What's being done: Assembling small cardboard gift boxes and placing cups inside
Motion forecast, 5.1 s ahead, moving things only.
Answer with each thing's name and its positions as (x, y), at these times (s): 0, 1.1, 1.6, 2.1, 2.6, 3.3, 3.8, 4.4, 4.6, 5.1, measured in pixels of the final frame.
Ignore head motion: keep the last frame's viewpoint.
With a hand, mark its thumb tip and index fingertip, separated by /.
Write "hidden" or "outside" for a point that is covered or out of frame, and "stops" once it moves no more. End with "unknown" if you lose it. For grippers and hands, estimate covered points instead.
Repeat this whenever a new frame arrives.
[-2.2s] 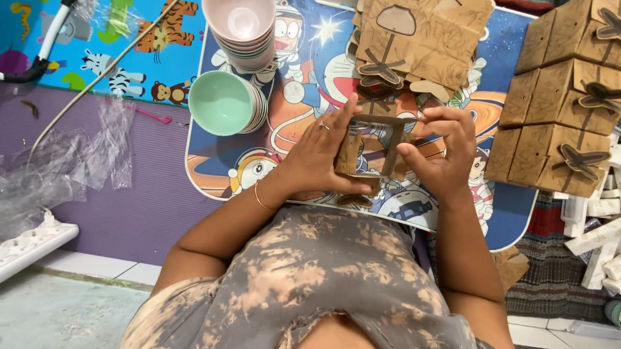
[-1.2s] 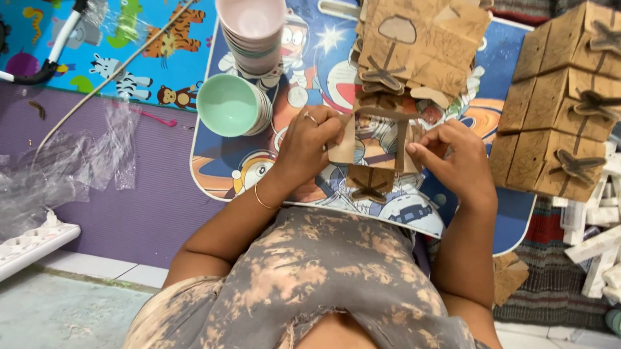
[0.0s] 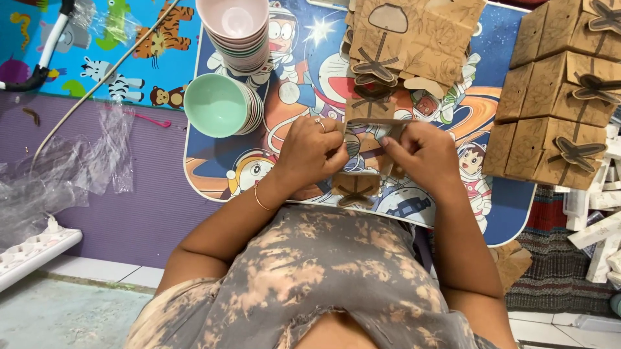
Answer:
brown cardboard gift box: (369, 151) (373, 143) (374, 141) (373, 143) (377, 140) (373, 141) (378, 142) (374, 139) stops
left hand: (348, 145)/(332, 152) (359, 171)/(360, 142) (365, 166)/(368, 159) (367, 169)/(358, 173) (367, 184)/(369, 153) (359, 175)/(368, 154) (360, 172)/(371, 123) (363, 169)/(370, 122) (360, 171)/(368, 121) (362, 167)/(367, 117)
right hand: (386, 143)/(407, 152) (404, 144)/(394, 142) (390, 136)/(389, 131) (389, 137)/(388, 131) (376, 171)/(388, 153) (375, 168)/(383, 152) (404, 139)/(434, 91) (379, 162)/(382, 128) (382, 155)/(384, 133) (380, 156)/(380, 144)

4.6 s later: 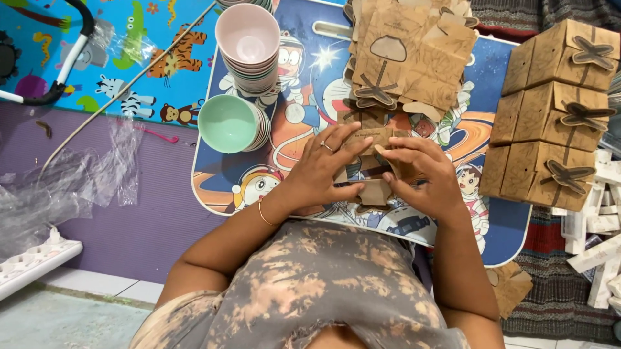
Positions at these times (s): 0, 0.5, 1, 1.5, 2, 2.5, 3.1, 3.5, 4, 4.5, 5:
brown cardboard gift box: (375, 160) (373, 160) (374, 162) (375, 169) (376, 168) (374, 169) (376, 168) (374, 172) (358, 166) (359, 162) (370, 159)
left hand: (362, 189)/(369, 142) (363, 185)/(368, 138) (369, 192)/(370, 136) (361, 182)/(371, 146) (363, 182)/(372, 146) (362, 181)/(370, 144) (359, 173)/(371, 144) (357, 172)/(366, 140) (349, 158)/(348, 133) (342, 151)/(344, 130) (351, 160)/(345, 137)
right hand: (382, 174)/(385, 153) (380, 175)/(381, 163) (392, 162)/(384, 152) (407, 163)/(393, 157) (398, 171)/(391, 159) (397, 163)/(393, 154) (398, 156)/(401, 143) (403, 165)/(409, 158) (368, 208)/(371, 185) (373, 234)/(361, 183) (390, 173)/(393, 163)

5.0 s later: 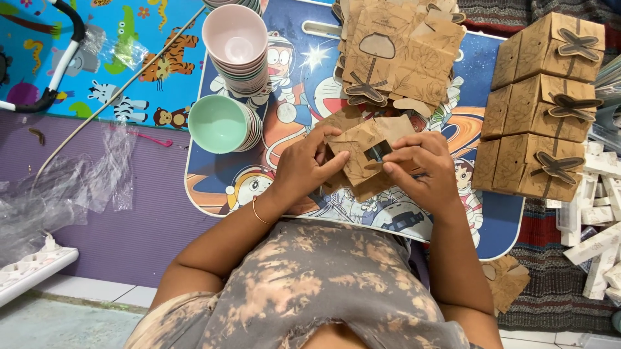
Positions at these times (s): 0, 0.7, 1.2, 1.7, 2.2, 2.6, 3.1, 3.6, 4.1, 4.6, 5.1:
left hand: (344, 156)/(337, 134) (348, 159)/(341, 134) (349, 160)/(342, 137) (350, 163)/(342, 140) (350, 162)/(342, 139) (349, 164)/(343, 140) (349, 163)/(343, 140) (349, 164)/(343, 141) stops
right hand: (383, 168)/(385, 159) (375, 162)/(380, 157) (378, 160)/(380, 156) (382, 158)/(382, 153) (386, 156)/(391, 146) (385, 161)/(394, 147) (393, 157)/(393, 147) (393, 151)/(399, 141) (387, 151)/(395, 140) (406, 137)/(415, 130) (408, 140)/(432, 115)

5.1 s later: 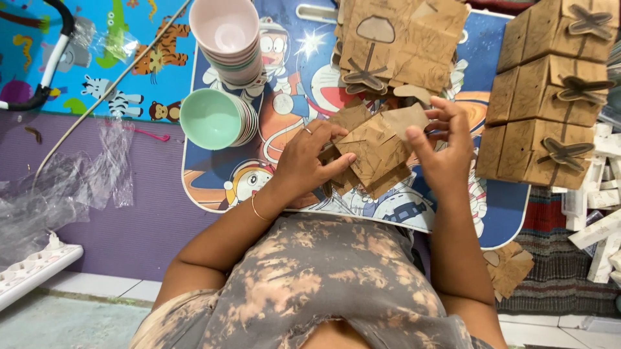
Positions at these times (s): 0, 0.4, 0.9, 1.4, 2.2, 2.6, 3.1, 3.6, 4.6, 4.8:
brown cardboard gift box: (374, 149) (374, 152) (370, 155) (372, 155) (370, 155) (373, 158) (372, 162) (372, 155) stops
left hand: (351, 159)/(345, 133) (367, 186)/(369, 136) (365, 198)/(372, 146) (366, 197)/(373, 146) (360, 184)/(332, 106) (367, 201)/(372, 136) (368, 206)/(365, 132) (358, 191)/(370, 133) (357, 189)/(369, 140) (358, 189)/(369, 140)
right hand: (409, 129)/(434, 102) (390, 138)/(427, 98) (383, 161)/(388, 142) (366, 164)/(375, 129) (445, 148)/(498, 99) (394, 151)/(390, 122) (362, 168)/(370, 125) (376, 159)/(381, 133) (381, 155)/(390, 136) (383, 150)/(386, 133)

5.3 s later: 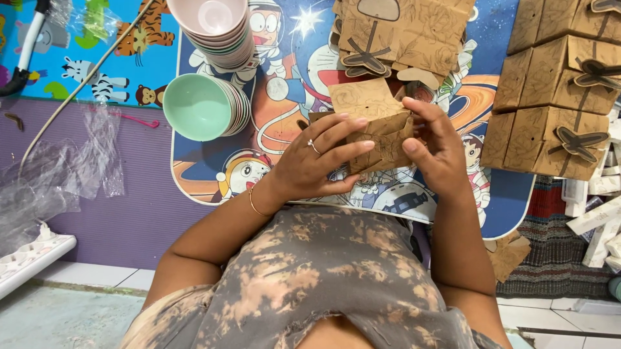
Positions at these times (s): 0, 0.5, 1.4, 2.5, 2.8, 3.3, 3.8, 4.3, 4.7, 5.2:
brown cardboard gift box: (372, 132) (375, 130) (378, 129) (382, 147) (387, 156) (388, 162) (376, 162) (379, 158) (369, 141) (367, 153)
left hand: (362, 173)/(374, 143) (363, 172)/(376, 150) (362, 178)/(362, 136) (336, 168)/(351, 106) (352, 203)/(367, 153) (358, 202)/(370, 139) (358, 213)/(371, 158) (360, 210)/(368, 162) (361, 194)/(363, 163) (360, 203)/(369, 167)
right hand: (405, 139)/(406, 99) (401, 140)/(410, 109) (446, 138)/(447, 87) (386, 154)/(385, 143) (388, 143)/(388, 133) (410, 139)/(411, 133) (415, 141)/(417, 137) (413, 118)/(417, 115) (450, 116)/(445, 111) (404, 133)/(394, 105)

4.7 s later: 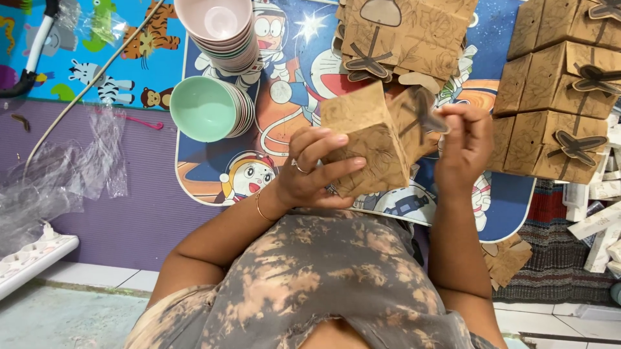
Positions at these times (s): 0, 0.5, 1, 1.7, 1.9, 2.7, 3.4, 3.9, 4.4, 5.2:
brown cardboard gift box: (369, 142) (367, 153) (366, 149) (371, 146) (370, 147) (372, 161) (370, 158) (369, 161) (368, 142) (356, 147)
left hand: (361, 194)/(363, 163) (360, 202)/(369, 167) (367, 192)/(378, 162) (367, 185)/(369, 126) (367, 185)/(369, 129) (368, 173)/(370, 148) (355, 150)/(356, 130) (339, 146)/(352, 137) (338, 135)/(343, 119) (308, 120)/(312, 94)
right hand: (449, 117)/(444, 113) (404, 134)/(394, 107) (408, 125)/(422, 97) (393, 128)/(396, 115) (390, 130)/(392, 116) (380, 137)/(386, 134) (408, 123)/(401, 115) (393, 129)/(385, 119) (422, 129)/(418, 111) (368, 176)/(374, 156)

